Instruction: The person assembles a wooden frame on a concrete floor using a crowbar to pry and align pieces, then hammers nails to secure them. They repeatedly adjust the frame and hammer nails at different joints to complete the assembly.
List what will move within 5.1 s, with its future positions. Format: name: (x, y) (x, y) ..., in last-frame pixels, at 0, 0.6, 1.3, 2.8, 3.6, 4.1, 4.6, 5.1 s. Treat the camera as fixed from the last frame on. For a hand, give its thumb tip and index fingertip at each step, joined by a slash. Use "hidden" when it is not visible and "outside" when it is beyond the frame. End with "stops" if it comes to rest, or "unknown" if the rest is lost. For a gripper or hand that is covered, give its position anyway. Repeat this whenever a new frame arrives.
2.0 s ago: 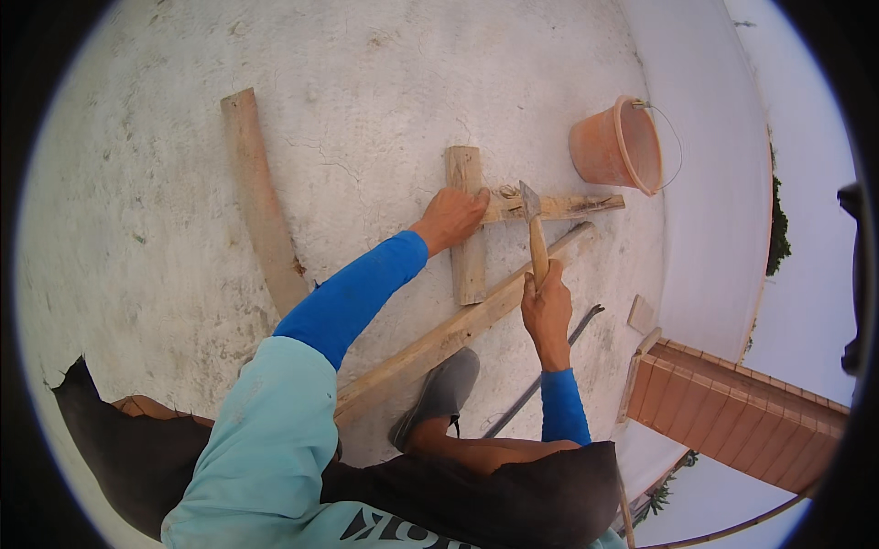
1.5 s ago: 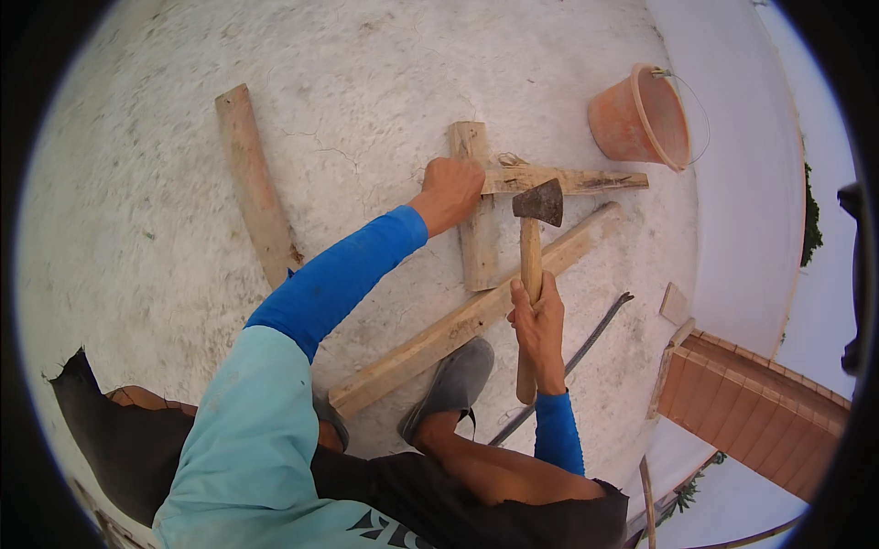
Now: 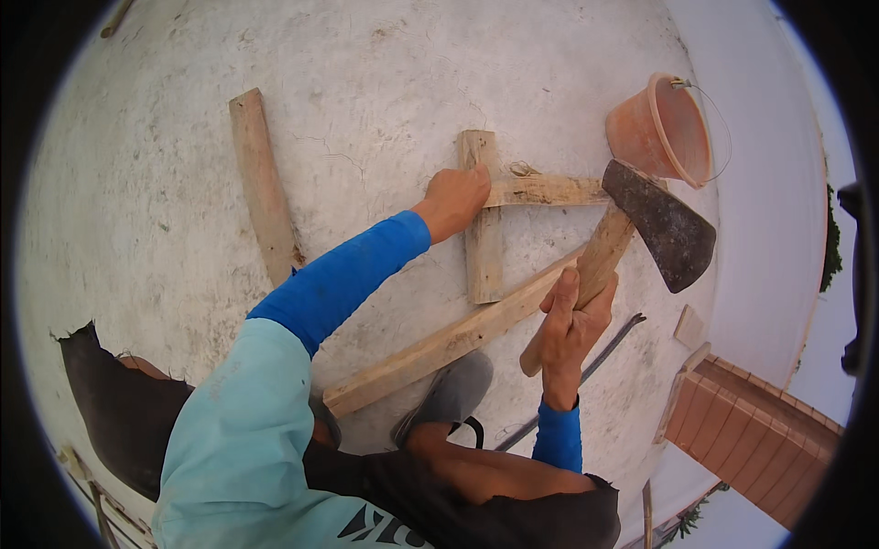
wooden-handled hatchet: (602, 257) (543, 241) (577, 249) (532, 244) (525, 317) (512, 263) (535, 276) (564, 267)
dark weathered plank with nails: (541, 189) (554, 188) (548, 187) (562, 189) (396, 184) (405, 202) (415, 190) (426, 201)
left hand: (464, 197)/(470, 183) (465, 196)/(469, 181) (467, 201)/(470, 186) (466, 203)/(467, 188) (202, 225)/(204, 206) (273, 224)/(293, 159) (389, 206)/(402, 181) (418, 216)/(417, 189)
right hand: (565, 272)/(569, 278) (530, 251)/(544, 261) (541, 256)/(552, 263) (517, 252)/(531, 267) (512, 319)/(502, 328) (500, 266)/(501, 279) (520, 275)/(513, 287) (555, 271)/(555, 277)

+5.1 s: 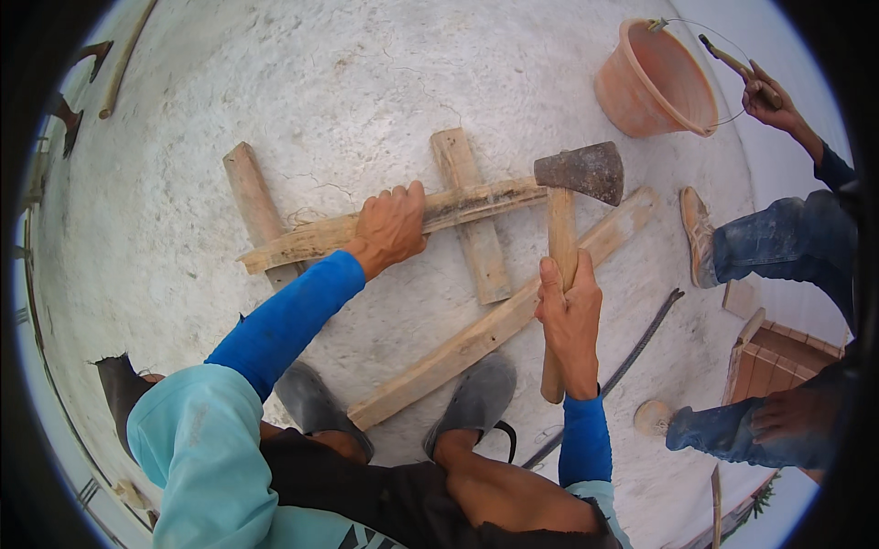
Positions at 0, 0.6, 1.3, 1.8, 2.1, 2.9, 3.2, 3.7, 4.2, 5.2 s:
wooden-handled hatchet: (562, 254) (551, 247) (575, 251) (567, 218) (532, 219) (528, 223) (542, 213) (556, 336) (550, 390) (550, 390)
dark weathered plank with nails: (419, 215) (422, 217) (424, 216) (419, 204) (419, 204) (421, 204) (418, 206) (418, 193) (513, 209) (624, 304)
long pale wooden plank: (508, 318) (508, 318) (508, 318) (508, 318) (508, 318) (508, 318) (508, 318) (508, 318) (508, 318) (522, 292)
left hand: (415, 231)/(407, 206) (411, 235)/(408, 206) (414, 230)/(412, 202) (414, 215)/(407, 192) (416, 212)/(408, 188) (416, 208)/(408, 183) (416, 216)/(411, 190) (434, 208)/(421, 194) (542, 184)/(537, 204) (530, 309)/(535, 259)
right hand: (550, 260)/(556, 267) (544, 254)/(553, 264) (552, 270)/(557, 279) (548, 239)/(556, 246) (515, 222)/(537, 226) (512, 216)/(529, 224) (524, 218)/(541, 226) (532, 341)/(540, 348) (569, 377)/(585, 371) (581, 370)/(589, 360)

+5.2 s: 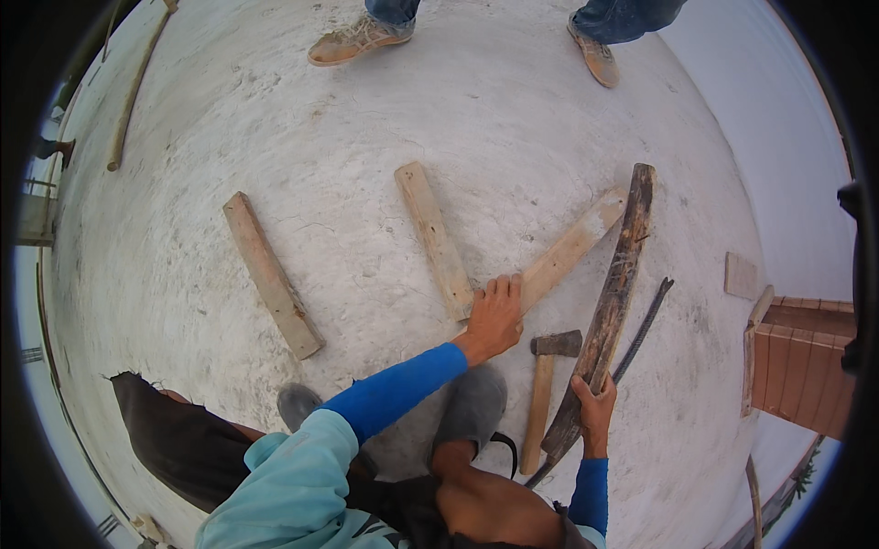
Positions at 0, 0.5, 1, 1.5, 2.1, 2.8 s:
dark weathered plank with nails: (613, 305) (546, 252) (511, 252) (518, 257) (527, 247) (530, 234)
long pale wooden plank: (505, 305) (400, 237) (355, 243) stops
dark metal crowbar: (615, 377) (615, 377) (615, 377) (615, 377) (617, 383) (626, 362)
left hand: (518, 322)/(516, 272) (416, 238)/(390, 192) (366, 192)/(324, 175) (385, 210)/(357, 201) (545, 318)/(503, 293) (543, 287)/(502, 251)
right hand: (575, 375)/(584, 365) (518, 332)/(528, 316) (502, 340)/(526, 335) (578, 342)/(593, 341) (603, 402)/(606, 411) (604, 424)/(603, 413)

